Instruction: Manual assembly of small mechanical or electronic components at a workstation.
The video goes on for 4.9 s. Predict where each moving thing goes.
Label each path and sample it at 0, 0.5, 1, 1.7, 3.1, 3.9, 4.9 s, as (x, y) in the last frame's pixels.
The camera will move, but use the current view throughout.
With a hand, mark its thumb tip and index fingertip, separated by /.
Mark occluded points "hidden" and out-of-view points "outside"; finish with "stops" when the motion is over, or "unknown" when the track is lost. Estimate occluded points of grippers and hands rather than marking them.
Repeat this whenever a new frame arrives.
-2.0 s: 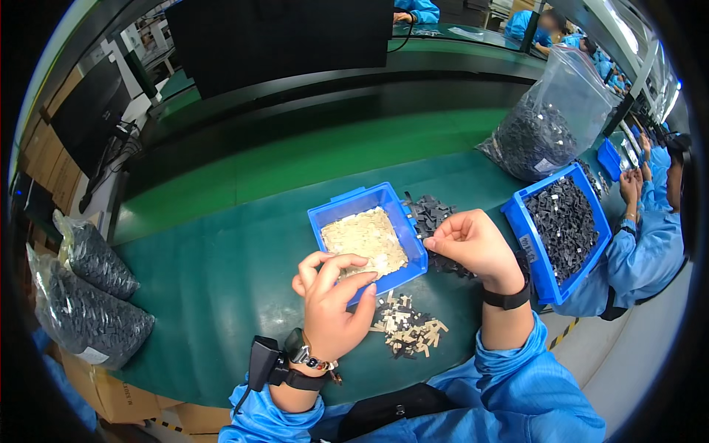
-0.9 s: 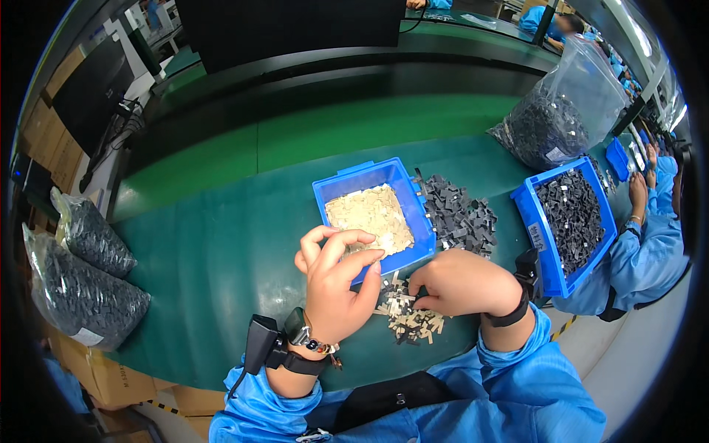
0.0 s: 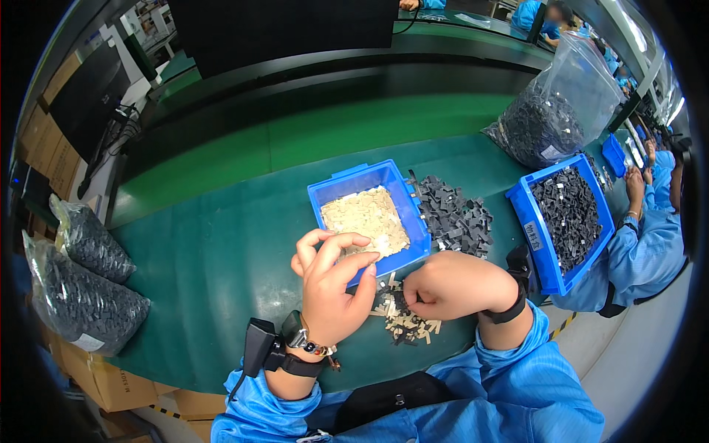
black adhesive strip: hidden hidden (408, 300) (375, 259) (366, 250) hidden (340, 262)
left hand: (367, 269)/(374, 259) (366, 269)/(377, 260) (366, 269)/(374, 260) (372, 270)/(374, 264) (359, 262)/(361, 261) (337, 274)/(335, 271) (335, 271)/(333, 271)
right hand: (421, 304)/(421, 302) (413, 303)/(414, 297) (419, 304)/(415, 303) (387, 268)/(380, 260) (384, 260)/(380, 249) (362, 275)/(354, 264) (362, 275)/(357, 266)

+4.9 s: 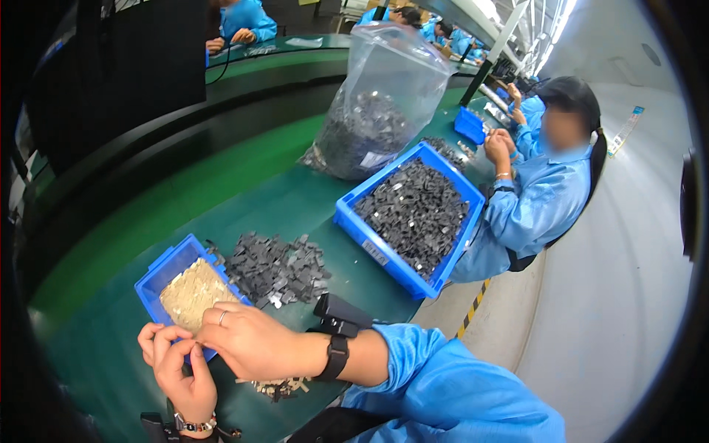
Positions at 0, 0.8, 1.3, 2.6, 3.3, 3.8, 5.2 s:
black adhesive strip: (196, 339) (219, 325) (221, 325) (214, 336) (210, 327) (233, 307) (279, 330)
left hand: (197, 347)/(195, 348) (201, 333)/(201, 333) (218, 336)/(214, 325) (209, 336)/(216, 339) (211, 341)/(208, 329) (205, 341)/(200, 328) (276, 372)/(270, 358)
right hand: (218, 346)/(210, 340) (232, 326)/(224, 324) (236, 325)/(222, 320) (226, 340)/(219, 332) (220, 343)/(220, 328) (236, 319)/(238, 319) (279, 380)/(274, 336)

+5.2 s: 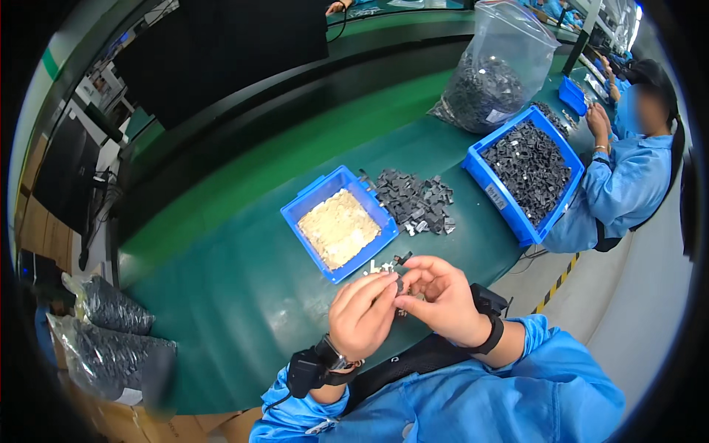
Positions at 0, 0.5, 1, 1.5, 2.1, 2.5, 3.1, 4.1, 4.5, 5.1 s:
black adhesive strip: (405, 257) (398, 252) (403, 278) (398, 277) (398, 277) (396, 278) (397, 277) (391, 278) (386, 281) hidden
dark gray plastic piece: (399, 277) (403, 286) (389, 283) (388, 285) (389, 286) (388, 285) (389, 287) (386, 289) (382, 292) (396, 276)
left hand: (392, 298)/(394, 282) (387, 296)/(394, 287) (373, 283)/(378, 281) (371, 284)/(378, 281) (373, 283)/(378, 281) (372, 284)/(379, 281) (372, 284)/(378, 282) (371, 284)/(375, 284) (369, 286)/(370, 287) (368, 288)/(367, 288)
right hand: (396, 303)/(399, 263) (395, 299)/(396, 254) (403, 290)/(399, 286) (395, 289)/(396, 288) (395, 288)/(396, 288) (395, 290)/(394, 288) (396, 289)/(395, 288) (393, 291)/(397, 290) (387, 294)/(388, 281) (409, 272)/(412, 260)

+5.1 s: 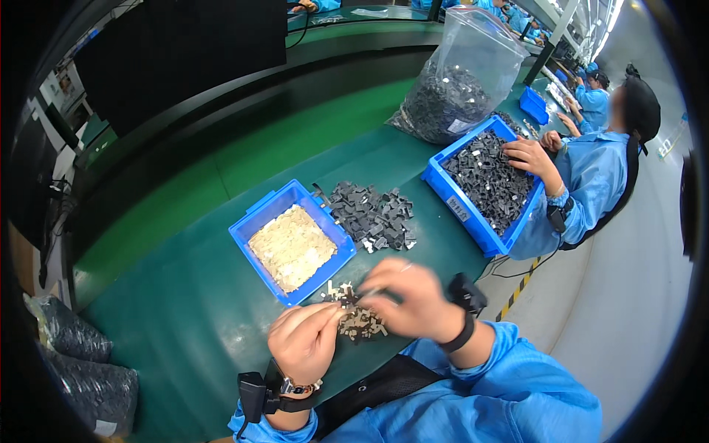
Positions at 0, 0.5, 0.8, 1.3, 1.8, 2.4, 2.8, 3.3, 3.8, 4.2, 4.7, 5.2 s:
dark gray plastic piece: hidden (416, 230) (410, 225) (366, 287) (342, 297) (346, 295) (343, 294) (345, 295) (344, 296) (346, 298) (356, 321) (375, 308)
black adhesive strip: hidden hidden hidden hidden hidden (360, 223) (353, 279) (353, 281) (352, 283) (352, 286) hidden hidden
left hand: (331, 308)/(331, 308) (337, 307)/(335, 308) (345, 309)/(344, 310) (357, 311)/(351, 287) (341, 306)/(336, 291) (339, 300)/(338, 291) (333, 296)/(334, 288) (338, 297)/(339, 291) (340, 298)/(340, 293) (343, 303)/(339, 297) (353, 324)/(347, 318) (366, 334)/(333, 334)
right hand: (374, 290)/(377, 277) (426, 238)/(424, 228) (417, 231)/(416, 227) (378, 291)/(379, 284) (365, 254)/(360, 246) (360, 221)/(357, 226) (354, 289)/(349, 287) (355, 290)/(350, 289) (356, 294)/(353, 289) (357, 295)/(356, 291) (368, 326)/(363, 314) (383, 305)/(372, 296)

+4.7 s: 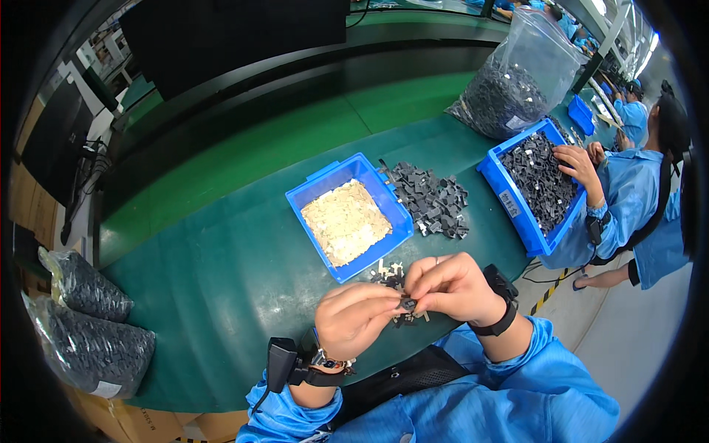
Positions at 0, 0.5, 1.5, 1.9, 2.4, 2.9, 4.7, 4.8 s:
dark gray plastic piece: (407, 302) (424, 291) (433, 210) stops
dark gray plastic piece: hidden hidden (448, 222) (425, 272) (394, 278) stops
black adhesive strip: hidden hidden hidden hidden hidden (407, 187) (398, 265) (398, 265)
left hand: (398, 307)/(395, 300) (407, 318)/(376, 315) (405, 301)/(389, 305) (394, 284)/(402, 274) (378, 283)/(385, 275) stops
right hand: (414, 309)/(411, 297) (428, 290)/(419, 280) (447, 227)/(447, 227) (428, 266)/(415, 267) (417, 203)/(415, 206) (409, 199)/(407, 197) (398, 279)/(398, 277) (399, 279)/(398, 277)

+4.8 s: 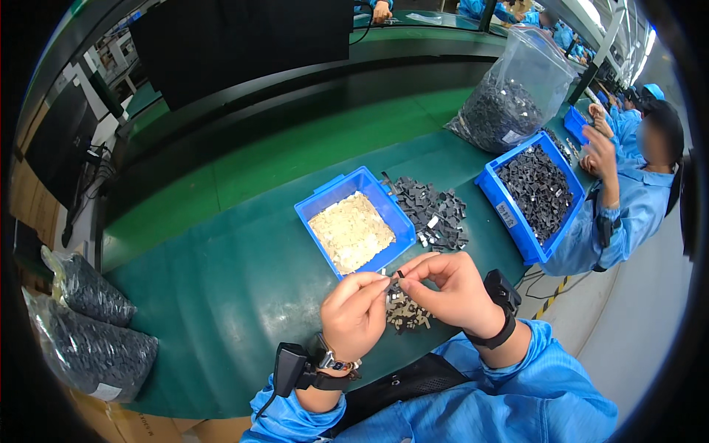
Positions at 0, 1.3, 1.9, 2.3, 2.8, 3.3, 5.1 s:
dark gray plastic piece: hidden hidden (466, 216) (452, 232) (398, 287) (384, 277) hidden
black adhesive strip: hidden hidden hidden hidden hidden (393, 187) (393, 267)
left hand: (381, 286)/(386, 281) (386, 297)/(387, 288) (388, 294)/(389, 285) (393, 297)/(394, 284) (384, 293)/(392, 281) (370, 282)/(375, 272) unknown
right hand: (401, 287)/(401, 285) (408, 282)/(409, 277) (468, 224)/(466, 215) (462, 230)/(464, 239) (405, 275)/(404, 286) (401, 192)/(402, 190) (395, 277)/(393, 276)

